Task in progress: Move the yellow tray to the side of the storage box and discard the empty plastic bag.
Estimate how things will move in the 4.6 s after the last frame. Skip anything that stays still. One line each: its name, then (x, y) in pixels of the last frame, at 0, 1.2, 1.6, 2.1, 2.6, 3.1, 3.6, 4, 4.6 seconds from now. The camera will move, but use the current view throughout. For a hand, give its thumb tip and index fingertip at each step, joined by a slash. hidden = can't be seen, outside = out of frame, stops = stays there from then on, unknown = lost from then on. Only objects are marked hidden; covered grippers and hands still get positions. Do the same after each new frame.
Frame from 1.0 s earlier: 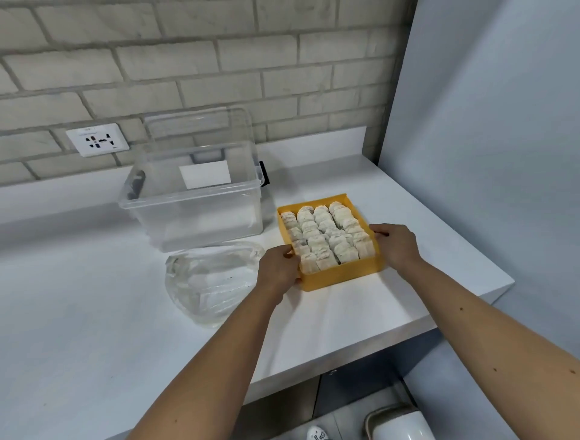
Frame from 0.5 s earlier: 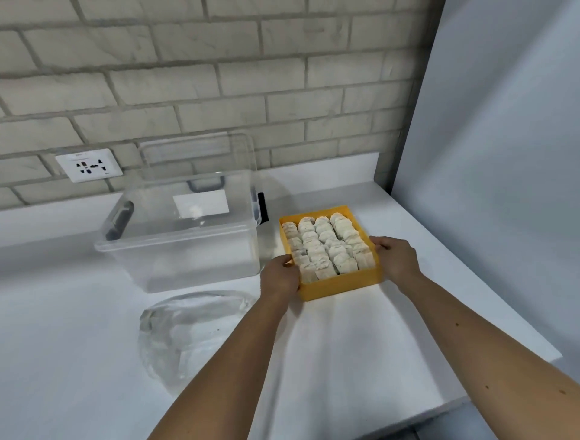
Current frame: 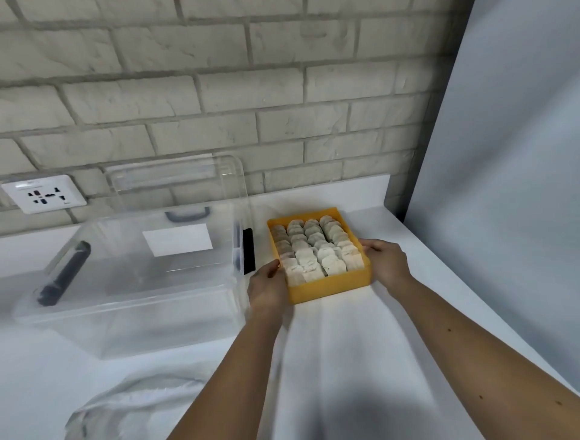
yellow tray of dumplings: (318, 255) (310, 240) (313, 237) (313, 237) (313, 237) (313, 237) (313, 237) (313, 237) hidden
clear plastic bag: (136, 410) (136, 410) (136, 410) outside outside outside outside outside outside
left hand: (280, 269)/(280, 258) (293, 280)/(281, 269) (198, 387)/(202, 351) outside/(142, 405) outside outside outside outside outside
right hand: (364, 246)/(356, 241) (341, 251)/(343, 239) (276, 347)/(282, 331) outside outside outside outside outside outside

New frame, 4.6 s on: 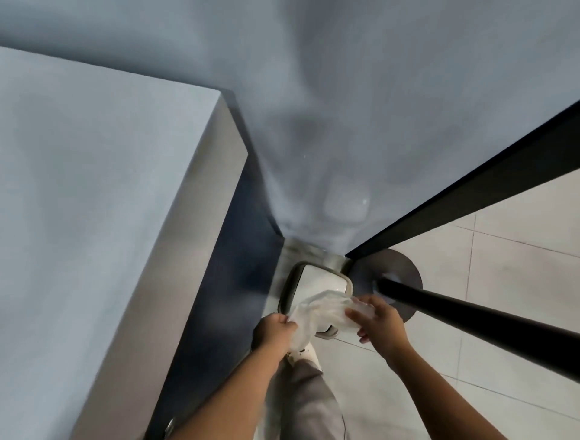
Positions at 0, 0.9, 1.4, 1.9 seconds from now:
clear plastic bag: (322, 314) (316, 307) (311, 306) (307, 307)
left hand: (295, 324)/(295, 325) (303, 315)/(299, 313) (297, 314)/(301, 306) (299, 316)/(302, 303)
right hand: (348, 312)/(351, 303) (327, 321)/(329, 320) (321, 320)/(318, 313) (314, 322)/(311, 308)

